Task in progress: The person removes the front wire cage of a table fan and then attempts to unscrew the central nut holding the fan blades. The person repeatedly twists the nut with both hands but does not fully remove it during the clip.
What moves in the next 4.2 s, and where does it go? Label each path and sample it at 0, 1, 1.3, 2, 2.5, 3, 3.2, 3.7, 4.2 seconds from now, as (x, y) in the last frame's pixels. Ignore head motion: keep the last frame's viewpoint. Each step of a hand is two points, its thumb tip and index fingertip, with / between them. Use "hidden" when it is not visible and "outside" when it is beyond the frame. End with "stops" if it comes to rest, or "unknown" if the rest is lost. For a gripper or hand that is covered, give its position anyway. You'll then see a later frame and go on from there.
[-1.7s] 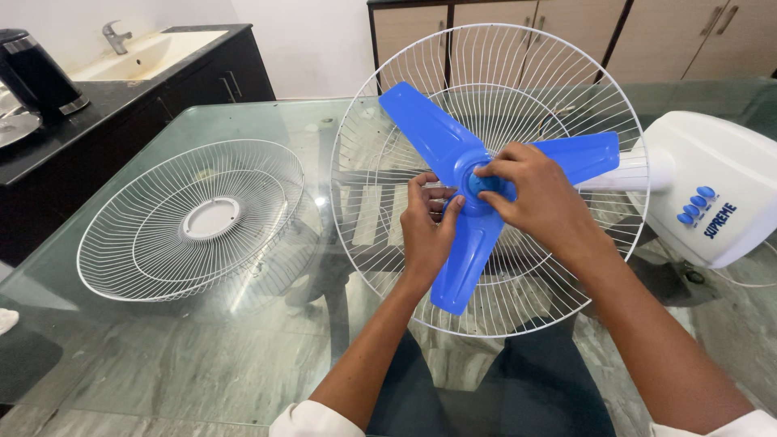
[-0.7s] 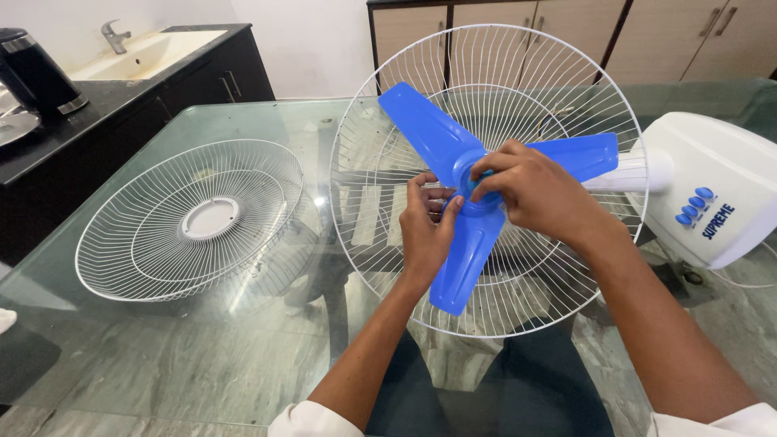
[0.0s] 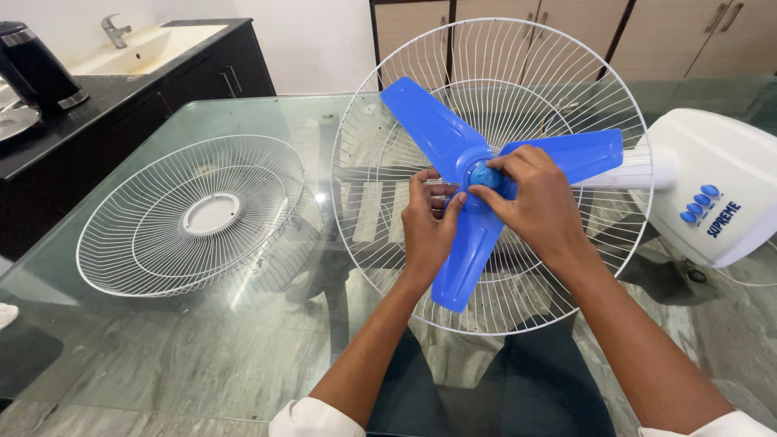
right hand: (474, 195)/(491, 165) (479, 188)/(492, 167) (486, 194)/(486, 168) (485, 195)/(485, 170) (498, 200)/(486, 161) (513, 182)/(491, 160) (525, 180)/(491, 161) (518, 187)/(484, 165) (505, 190)/(481, 168)

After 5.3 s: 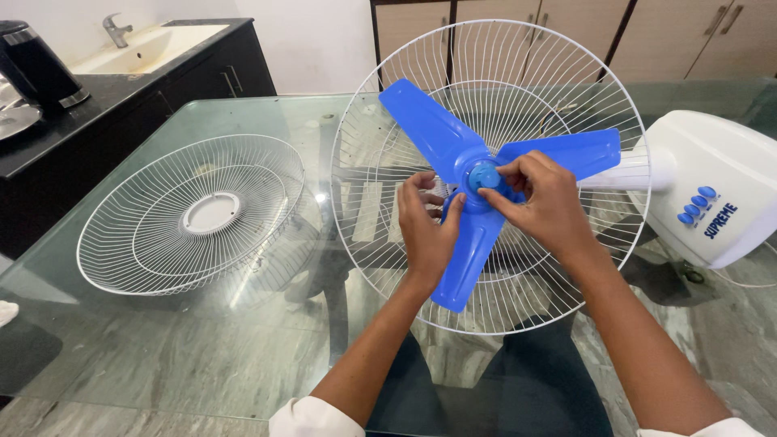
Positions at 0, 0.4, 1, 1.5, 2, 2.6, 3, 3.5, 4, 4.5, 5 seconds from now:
left hand: (462, 196)/(434, 176) (479, 208)/(467, 175) (480, 208)/(464, 180) stops
right hand: (483, 196)/(499, 178) (489, 205)/(494, 166) (481, 195)/(497, 170) (467, 185)/(511, 190) (491, 196)/(489, 168) (471, 189)/(504, 186) (483, 198)/(494, 166) (472, 165)/(509, 185) (484, 198)/(487, 168) (473, 169)/(500, 173) (477, 167)/(508, 183)

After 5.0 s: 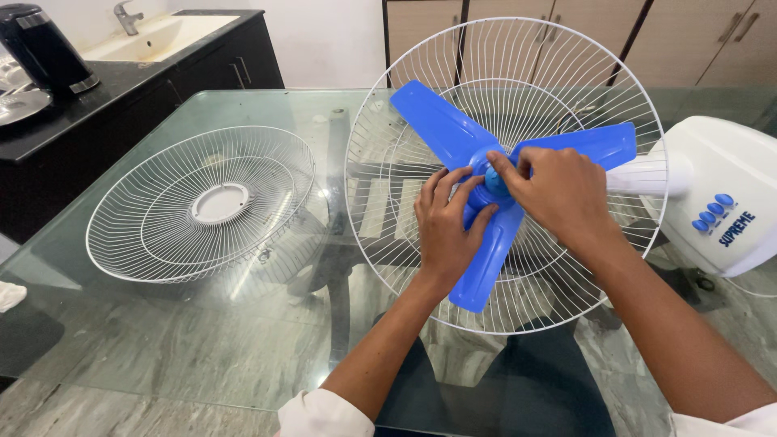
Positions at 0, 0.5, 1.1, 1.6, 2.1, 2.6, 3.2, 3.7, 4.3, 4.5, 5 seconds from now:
left hand: (495, 209)/(481, 180) (496, 209)/(481, 180) (496, 208)/(482, 179) (521, 194)/(498, 171) (488, 184)/(528, 171) (507, 193)/(533, 168) (507, 201)/(532, 172) (531, 195)/(504, 160) (535, 188)/(502, 167) (517, 194)/(518, 156) (530, 192)/(516, 167)
right hand: (495, 164)/(525, 182) (504, 199)/(501, 171) (501, 158)/(522, 193) (535, 187)/(530, 174) (531, 201)/(542, 171) stops

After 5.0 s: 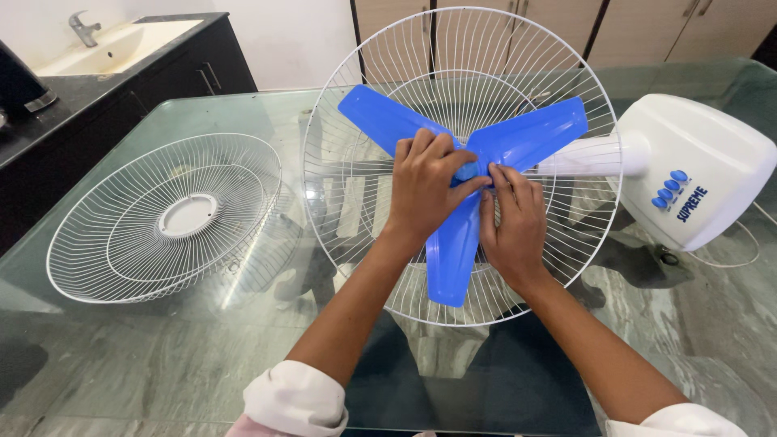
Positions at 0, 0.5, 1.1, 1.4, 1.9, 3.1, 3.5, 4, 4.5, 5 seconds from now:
left hand: (484, 184)/(468, 159) (477, 190)/(478, 155) (493, 179)/(453, 159) (474, 196)/(487, 160) (482, 184)/(465, 156) (455, 204)/(413, 180) (454, 204)/(429, 180) stops
right hand: (485, 196)/(491, 167) (487, 196)/(493, 167) (488, 196)/(492, 168) (488, 196)/(494, 166) (491, 193)/(492, 165) (452, 194)/(451, 169) (447, 192)/(455, 156) (455, 202)/(433, 168) (477, 194)/(459, 198) (447, 192)/(450, 159)

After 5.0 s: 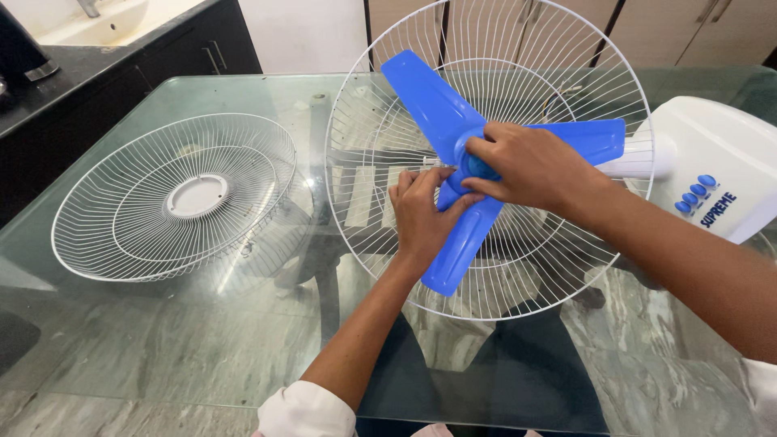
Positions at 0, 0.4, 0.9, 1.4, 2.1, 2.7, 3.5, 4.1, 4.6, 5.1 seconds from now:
right hand: (471, 187)/(477, 153) (497, 193)/(492, 156) (500, 182)/(470, 170) (466, 158)/(507, 162) (504, 191)/(472, 162) (469, 165)/(518, 173) (473, 174)/(496, 151) (492, 185)/(476, 151) (487, 182)/(496, 151) (462, 159)/(516, 175)

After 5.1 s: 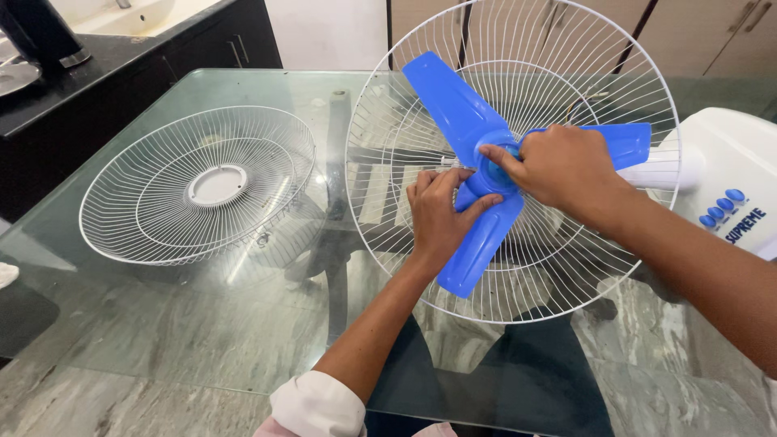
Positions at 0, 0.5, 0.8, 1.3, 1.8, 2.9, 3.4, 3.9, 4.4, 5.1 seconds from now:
right hand: (487, 158)/(540, 176) (507, 184)/(521, 155) (497, 149)/(534, 172) (507, 189)/(497, 151) (497, 156)/(532, 169) (500, 145)/(532, 164) (508, 189)/(506, 156) (499, 154)/(536, 173) (497, 183)/(535, 158) (494, 163)/(538, 179)

